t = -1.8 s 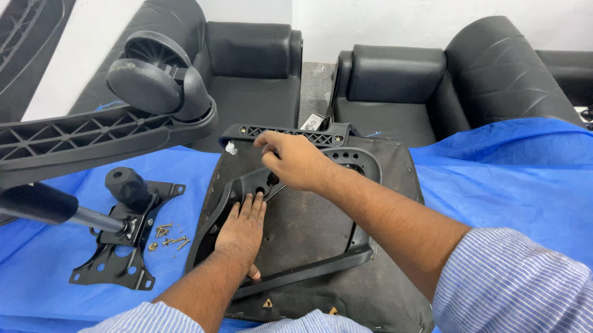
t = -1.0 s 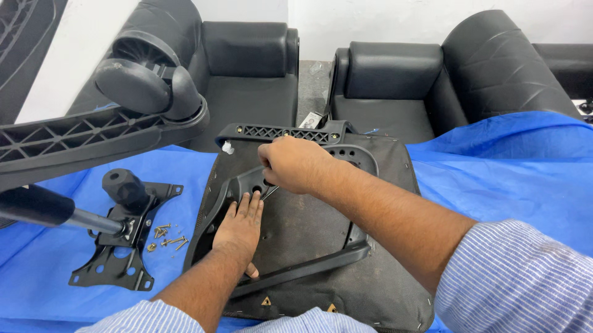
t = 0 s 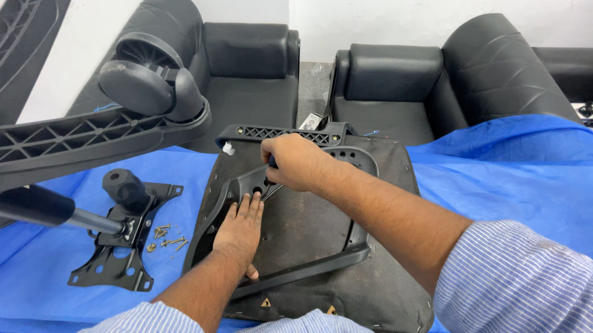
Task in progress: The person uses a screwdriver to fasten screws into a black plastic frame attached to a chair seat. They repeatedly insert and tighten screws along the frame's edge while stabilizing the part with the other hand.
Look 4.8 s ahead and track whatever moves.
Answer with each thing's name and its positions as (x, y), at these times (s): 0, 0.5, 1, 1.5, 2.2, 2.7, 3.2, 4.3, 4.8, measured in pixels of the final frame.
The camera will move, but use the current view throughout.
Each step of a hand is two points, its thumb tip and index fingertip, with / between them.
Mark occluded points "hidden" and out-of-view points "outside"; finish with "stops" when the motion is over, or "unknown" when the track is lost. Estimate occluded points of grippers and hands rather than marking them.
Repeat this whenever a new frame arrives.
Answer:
right hand: (272, 175)/(272, 163) (270, 162)/(272, 148) (262, 159)/(276, 148) (267, 175)/(272, 164) (275, 181)/(279, 166) (281, 178)/(282, 167) (275, 183)/(272, 168) (281, 177)/(278, 162) (280, 178)/(280, 168)

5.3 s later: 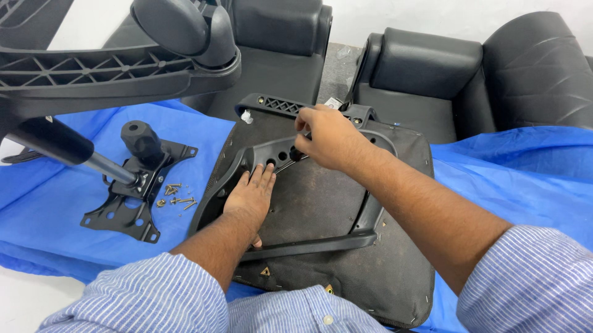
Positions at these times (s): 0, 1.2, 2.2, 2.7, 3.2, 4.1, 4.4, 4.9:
black-handled screwdriver: (298, 149) (296, 150) (299, 142) (312, 152) (310, 143) (313, 154) (312, 146) (318, 187)
right hand: (298, 139)/(301, 129) (294, 131)/(289, 119) (305, 114)/(299, 87) (323, 118)/(312, 115) (311, 144)/(315, 126) (322, 160)/(316, 145) (323, 151)/(325, 138) (337, 203)/(334, 184)

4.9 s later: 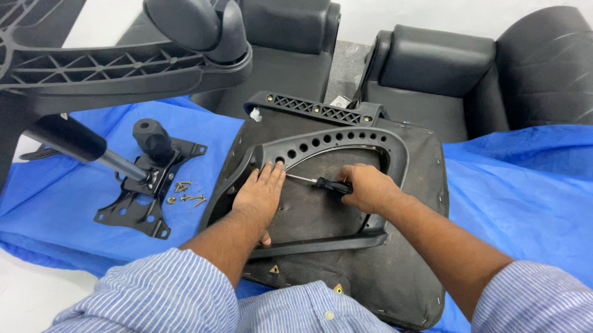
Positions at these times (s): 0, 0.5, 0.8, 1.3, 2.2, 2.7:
black-handled screwdriver: (326, 184) (331, 222) stops
left hand: (259, 248)/(283, 170) (275, 204)/(284, 168) (273, 200)/(282, 168) (273, 195)/(280, 170) (284, 175)/(287, 169) (285, 166)/(285, 165)
right hand: (346, 201)/(343, 181) (310, 173)/(298, 172) (304, 168)/(297, 169) (302, 165)/(296, 170) stops

